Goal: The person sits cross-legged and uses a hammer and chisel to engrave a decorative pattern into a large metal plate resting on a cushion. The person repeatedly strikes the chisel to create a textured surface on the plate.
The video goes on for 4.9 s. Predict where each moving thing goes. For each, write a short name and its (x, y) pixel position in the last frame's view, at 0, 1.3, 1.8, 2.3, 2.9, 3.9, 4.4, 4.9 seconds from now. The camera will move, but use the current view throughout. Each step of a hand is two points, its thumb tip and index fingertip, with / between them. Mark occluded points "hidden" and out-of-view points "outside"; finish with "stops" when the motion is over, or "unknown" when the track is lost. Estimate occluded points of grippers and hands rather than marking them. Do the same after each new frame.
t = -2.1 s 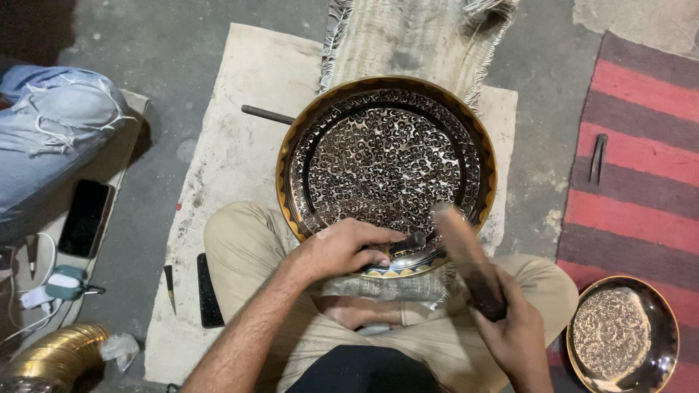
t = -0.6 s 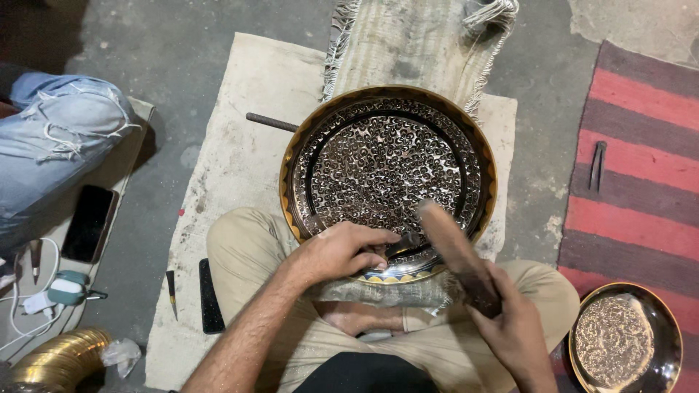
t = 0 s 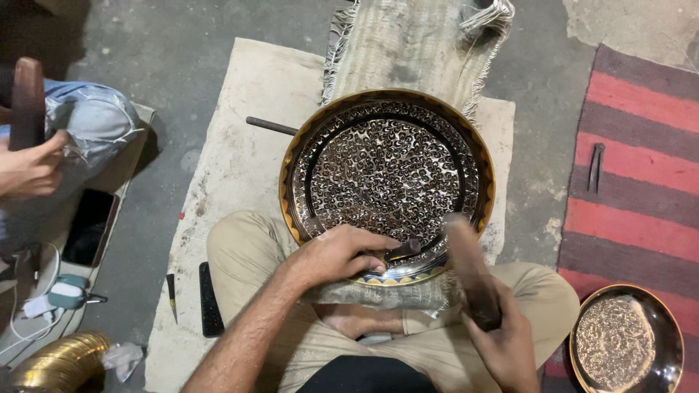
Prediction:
wooden mallet stick: (472, 272) (462, 227) (464, 236) (470, 231) (501, 219) (458, 254) (478, 259) (486, 242)
metal engraving chisel: (402, 250) (388, 224) (396, 235) stops
left hand: (385, 268)/(400, 245) (386, 250)/(385, 216) (391, 257)/(397, 225) stops
right hand: (463, 311)/(488, 281) (444, 273)/(469, 238) (470, 283)/(494, 247) (484, 270)/(498, 229) (479, 271)/(493, 239) (489, 297)/(499, 256) (494, 310)/(516, 264) (487, 298)/(497, 251)

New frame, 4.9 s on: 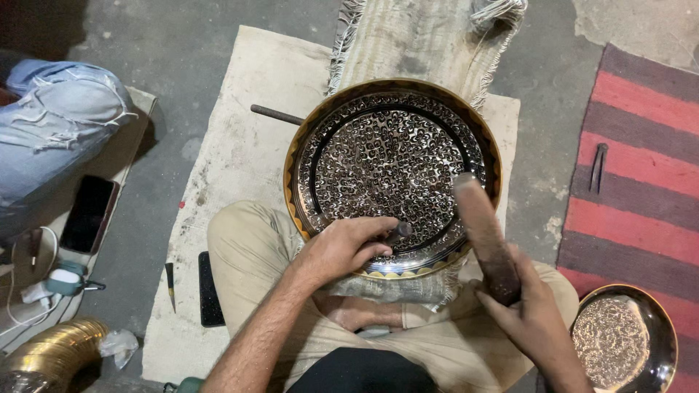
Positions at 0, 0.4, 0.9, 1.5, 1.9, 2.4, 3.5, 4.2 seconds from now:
wooden mallet stick: (487, 239) (450, 242) (489, 225) (440, 241) (445, 248) (477, 251) (460, 277) (480, 233)
right hand: (486, 295)/(498, 247) (475, 288)/(488, 240) (470, 279)/(490, 230) (476, 286)/(492, 236) (475, 292)/(496, 246) (474, 299)/(494, 263) (481, 318)/(507, 276) (475, 283)/(494, 247)

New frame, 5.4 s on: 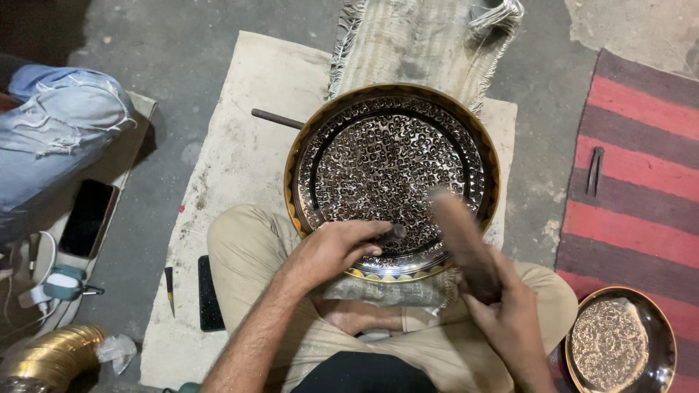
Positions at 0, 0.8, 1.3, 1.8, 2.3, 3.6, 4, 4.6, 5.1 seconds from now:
wooden mallet stick: (466, 246) (512, 219) (490, 252) (459, 246) (461, 250) (507, 239) (476, 247) (465, 261) (439, 246)
right hand: (465, 291)/(480, 247) (466, 266)/(496, 245) (462, 306)/(487, 274) (464, 291)/(481, 264) (479, 299)/(496, 259) (468, 284)/(487, 248) (465, 293)/(483, 257) (478, 310)/(499, 269) (459, 291)/(479, 248)

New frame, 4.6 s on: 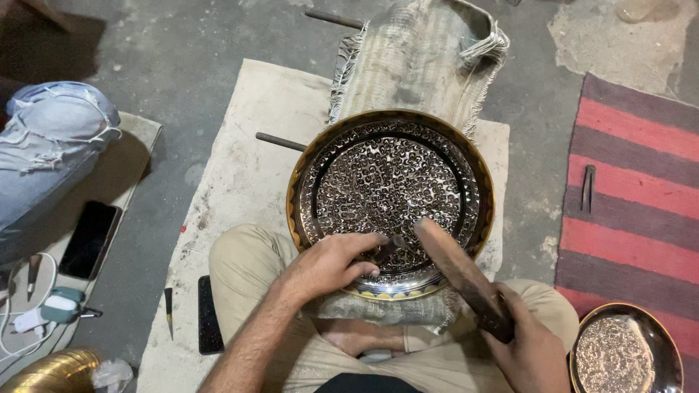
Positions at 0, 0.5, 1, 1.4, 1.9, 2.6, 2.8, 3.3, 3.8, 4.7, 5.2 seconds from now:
wooden mallet stick: (464, 278) (438, 264) (457, 254) (441, 264) (476, 236) (498, 260) (449, 272) (478, 259) (516, 259) (457, 275) (485, 271)
metal engraving chisel: (390, 247) (386, 252) (390, 249) (386, 251) (359, 232) (395, 255) (389, 257) (396, 254) stops
left hand: (379, 271)/(387, 239) (378, 273)/(388, 241) (377, 272)/(387, 240) (378, 271)/(388, 241) (360, 259)/(362, 222) (380, 281)/(391, 250) stops
right hand: (479, 328)/(499, 286) (460, 309)/(478, 265) (468, 302)/(484, 267) (469, 310)/(477, 272) (450, 283)/(473, 259) (475, 312)/(495, 287) (472, 315)/(484, 278) (472, 313)/(486, 280) (471, 306)/(487, 281) (471, 321)/(484, 284) (466, 325)/(479, 291)

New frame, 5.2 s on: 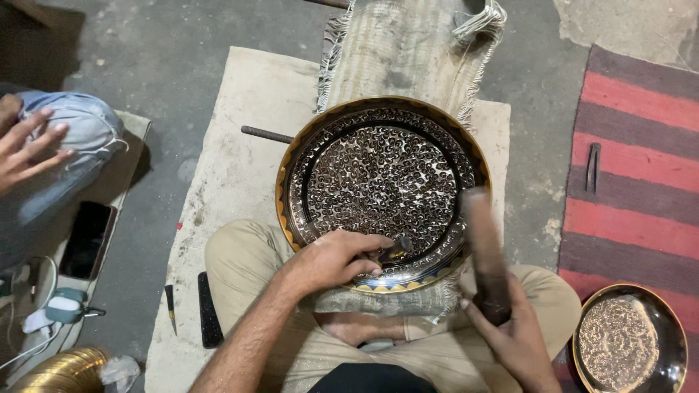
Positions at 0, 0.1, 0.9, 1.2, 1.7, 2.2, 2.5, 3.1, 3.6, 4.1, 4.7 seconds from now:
wooden mallet stick: (486, 257) (481, 257) (458, 280) (479, 281) (480, 290) (476, 272) (481, 233) (551, 180) (461, 262) (449, 266) (491, 257)
metal engraving chisel: (396, 247) (396, 247) (398, 255) (399, 256) (399, 259) (383, 237) (380, 242) (392, 240) (396, 247) (393, 248) (399, 249)
left hand: (381, 271)/(393, 241) (381, 271)/(392, 242) (380, 274)/(395, 250) (380, 275)/(395, 250) (377, 275)/(395, 253) (373, 263)/(380, 231) (370, 269)/(380, 238) (381, 270)/(385, 239) (381, 272)/(393, 243) stops
right hand: (468, 311)/(481, 276) (468, 311)/(483, 274) (459, 325)/(475, 292) (457, 321)/(476, 288) (454, 327)/(479, 298) (464, 318)/(481, 286) (450, 277)/(469, 262) (485, 237)/(517, 216) (466, 311)/(490, 272) (468, 308)/(482, 264) (474, 309)/(486, 270)

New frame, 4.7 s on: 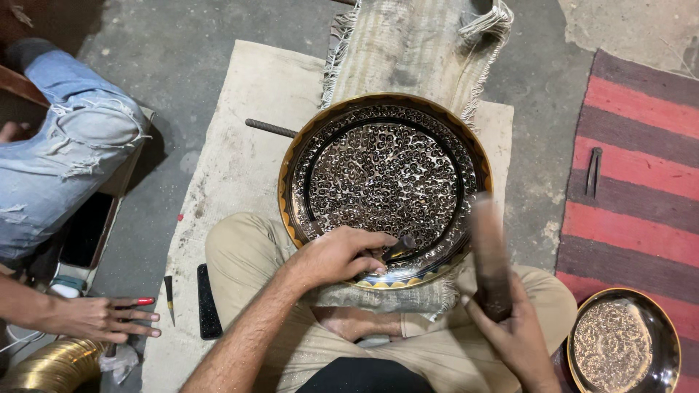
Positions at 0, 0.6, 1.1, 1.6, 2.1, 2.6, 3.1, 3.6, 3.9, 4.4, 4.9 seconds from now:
wooden mallet stick: (489, 258) (481, 265) (522, 267) (474, 266) (459, 283) (463, 260) (445, 270) (442, 271) (468, 273) (449, 276) (472, 220)
metal engraving chisel: (399, 247) (400, 249) (398, 251) (399, 252) (391, 250) (393, 247) (390, 251) (391, 252) (396, 253) (395, 255) (372, 220)
left hand: (385, 269)/(396, 241) (384, 270)/(398, 243) (382, 270)/(395, 245) (380, 271)/(396, 247) (377, 271)/(390, 239) (380, 269)/(392, 241) (381, 269)/(393, 241) (378, 270)/(393, 243) (378, 270)/(394, 245) (378, 270)/(393, 246) (370, 249)/(371, 222)
right hand: (471, 308)/(484, 271) (467, 311)/(484, 281) (468, 305)/(492, 279) (466, 310)/(485, 285) (461, 327)/(489, 286) (463, 306)/(480, 266) (464, 315)/(483, 273) (460, 314)/(476, 279) (459, 318)/(479, 280) (463, 319)/(483, 285) (447, 264)/(472, 237)

